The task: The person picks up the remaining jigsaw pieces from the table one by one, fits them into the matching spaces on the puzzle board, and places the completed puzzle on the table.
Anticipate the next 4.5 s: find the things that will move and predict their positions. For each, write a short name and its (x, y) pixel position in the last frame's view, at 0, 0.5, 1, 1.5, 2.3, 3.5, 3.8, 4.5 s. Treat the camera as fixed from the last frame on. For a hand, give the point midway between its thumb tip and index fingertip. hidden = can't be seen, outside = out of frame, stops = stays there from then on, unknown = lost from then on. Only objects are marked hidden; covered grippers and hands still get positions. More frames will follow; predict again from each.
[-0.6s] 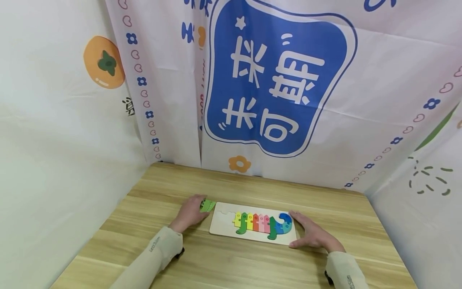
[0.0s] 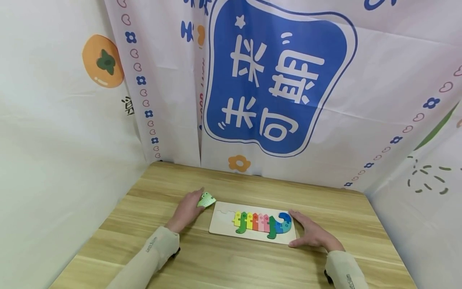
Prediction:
green crocodile head puzzle piece: (206, 200) (214, 197) (215, 200) (216, 200) (226, 218) stops
left hand: (198, 198) (206, 197) (207, 199) (209, 200) (220, 214) stops

